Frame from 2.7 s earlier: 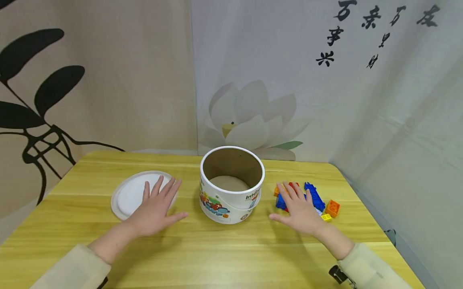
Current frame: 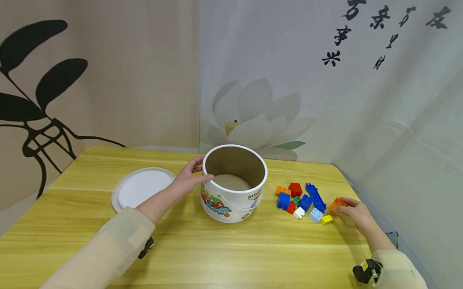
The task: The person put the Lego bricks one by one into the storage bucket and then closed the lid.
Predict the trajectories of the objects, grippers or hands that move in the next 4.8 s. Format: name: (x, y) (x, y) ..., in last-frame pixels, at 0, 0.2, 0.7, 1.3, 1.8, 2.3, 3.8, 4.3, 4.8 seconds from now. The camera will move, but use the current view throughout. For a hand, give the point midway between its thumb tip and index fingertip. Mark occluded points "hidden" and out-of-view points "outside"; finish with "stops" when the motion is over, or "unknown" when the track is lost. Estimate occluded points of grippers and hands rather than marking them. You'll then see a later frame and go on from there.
orange rectangular brick: (336, 207) (337, 200) (325, 184) (303, 168) (276, 162) (256, 164) (232, 183) stops
right hand: (333, 203) (331, 196) (319, 181) (298, 165) (270, 160) (251, 162) (319, 208) (318, 219) (321, 212)

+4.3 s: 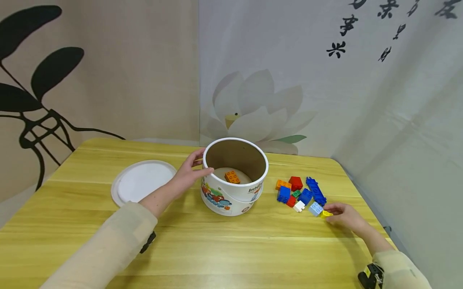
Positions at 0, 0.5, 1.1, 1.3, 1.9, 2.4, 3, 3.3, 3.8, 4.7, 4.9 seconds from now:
small yellow brick: (327, 214) (329, 208) (320, 177) (312, 170) (288, 156) (263, 153) (241, 180) hidden hidden hidden hidden
right hand: (319, 213) (322, 206) (313, 174) (307, 167) (282, 154) (258, 152) (250, 154) (262, 151) (301, 174) (309, 206) (308, 209)

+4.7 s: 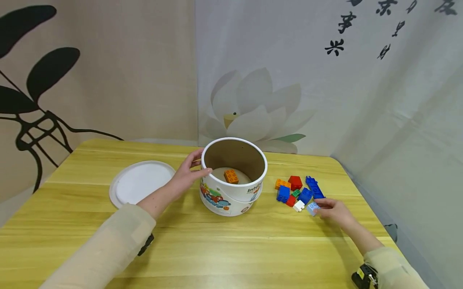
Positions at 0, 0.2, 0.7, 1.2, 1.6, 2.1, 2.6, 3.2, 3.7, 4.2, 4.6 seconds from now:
light blue brick: (313, 209) (313, 209) (315, 206) (315, 190) (309, 175) (294, 159) (269, 151) (249, 157) hidden hidden hidden
right hand: (309, 206) (307, 208) (309, 205) (309, 186) (304, 171) (288, 157) (264, 149) (245, 155) (263, 149) (301, 162) (310, 175)

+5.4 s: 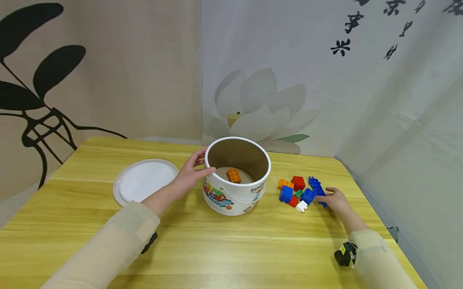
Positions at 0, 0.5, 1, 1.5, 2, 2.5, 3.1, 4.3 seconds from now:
long blue car-base piece: (318, 190) (318, 190) (319, 192) (320, 190) (321, 175) (310, 161) (284, 145) (250, 181)
right hand: (316, 193) (317, 196) (319, 197) (321, 194) (321, 178) (309, 163) (285, 150) (261, 150)

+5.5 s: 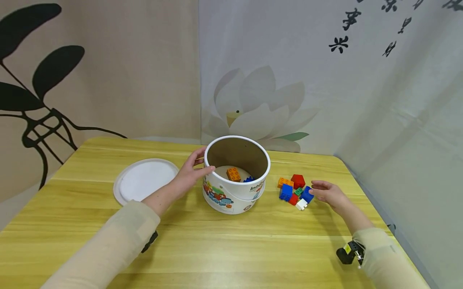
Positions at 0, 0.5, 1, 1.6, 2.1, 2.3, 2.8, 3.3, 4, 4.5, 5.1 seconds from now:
dark blue square brick: (307, 194) (308, 194) (310, 191) (310, 177) (300, 163) (295, 158) (281, 148) (263, 147) hidden hidden hidden
right hand: (305, 185) (303, 192) (306, 187) (305, 172) (296, 159) (290, 155) (277, 145) (258, 144) (259, 142) (287, 153) (294, 176)

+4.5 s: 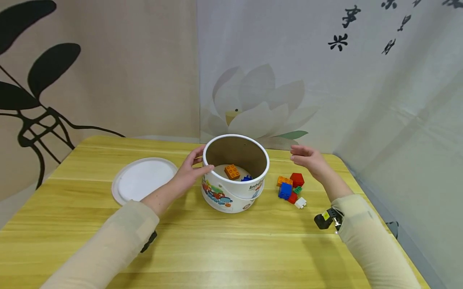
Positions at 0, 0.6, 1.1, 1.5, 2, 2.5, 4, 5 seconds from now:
large red square brick: (297, 180) (297, 180) (298, 180) (301, 179) (303, 172) (302, 163) (257, 149) (247, 178)
right hand: (286, 152) (293, 174) (293, 179) (295, 176) (298, 168) (297, 159) (252, 145) (266, 152)

